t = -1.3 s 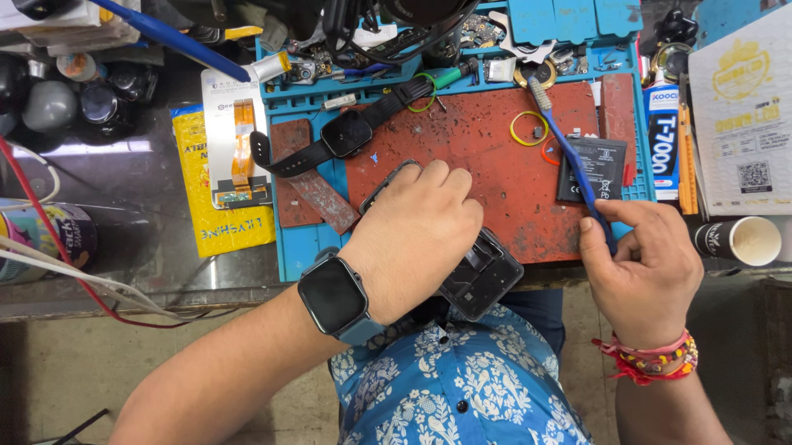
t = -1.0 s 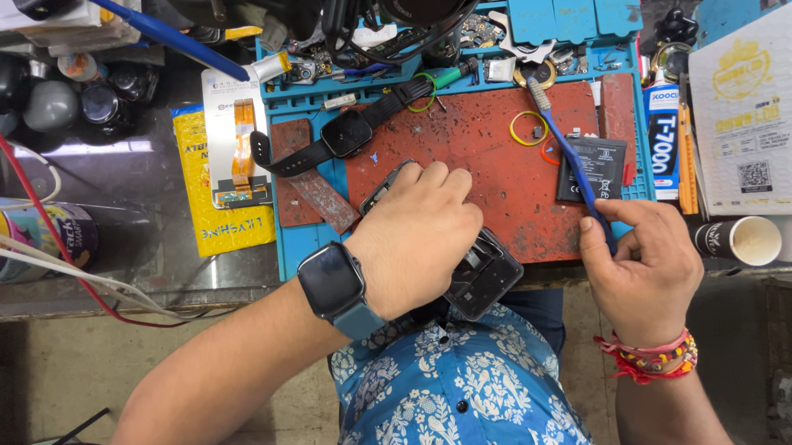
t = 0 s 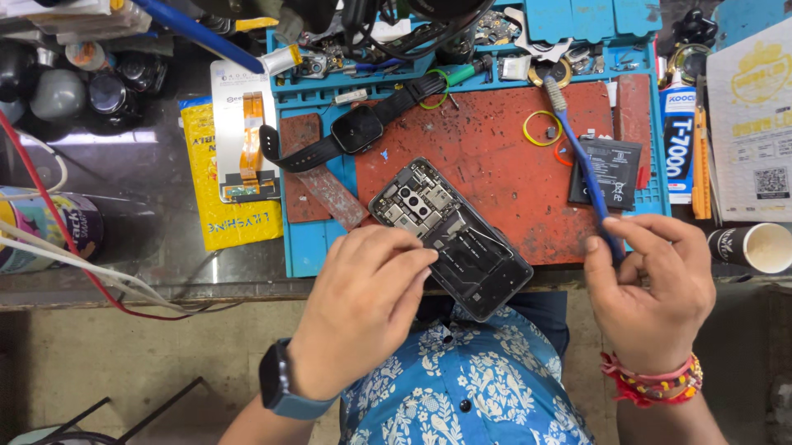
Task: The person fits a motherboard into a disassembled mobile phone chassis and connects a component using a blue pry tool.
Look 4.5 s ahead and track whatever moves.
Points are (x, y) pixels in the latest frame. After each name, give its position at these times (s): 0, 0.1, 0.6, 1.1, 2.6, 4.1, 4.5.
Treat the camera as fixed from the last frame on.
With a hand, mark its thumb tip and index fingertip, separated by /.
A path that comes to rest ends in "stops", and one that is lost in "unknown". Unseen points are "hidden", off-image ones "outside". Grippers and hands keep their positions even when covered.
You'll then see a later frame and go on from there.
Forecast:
blue toothbrush: (583, 164) (581, 163) (592, 151) stops
left hand: (423, 278)/(430, 255) (424, 274)/(431, 243) (452, 290)/(450, 234) (456, 320)/(482, 292) (467, 332)/(482, 304) (435, 330)/(445, 313) (434, 332)/(446, 311)
right hand: (597, 242)/(614, 224) (583, 245)/(599, 232) (520, 261)/(518, 241) (479, 241)/(470, 220) (454, 233)/(460, 224) (455, 237)/(464, 234) (452, 226)/(464, 231)

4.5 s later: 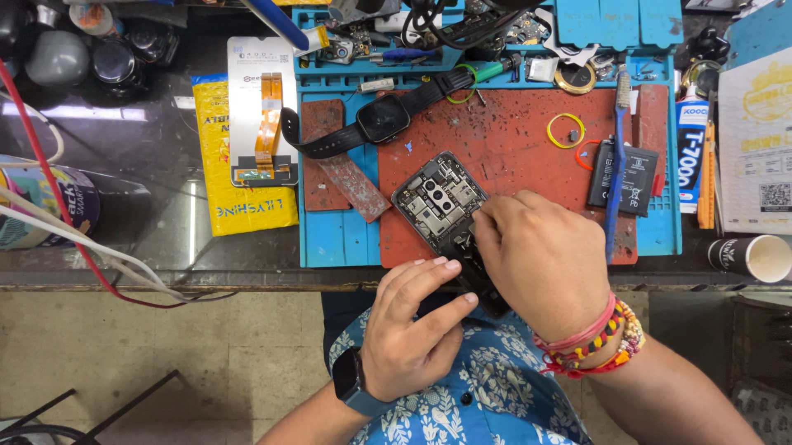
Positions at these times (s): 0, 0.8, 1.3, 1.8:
left hand: (452, 319)/(472, 298) (451, 322)/(459, 315) (298, 312)/(302, 300) (271, 287)/(234, 273)
right hand: (480, 214)/(490, 221) (509, 223)/(518, 213) (562, 242)/(570, 231) (568, 258)/(577, 246)

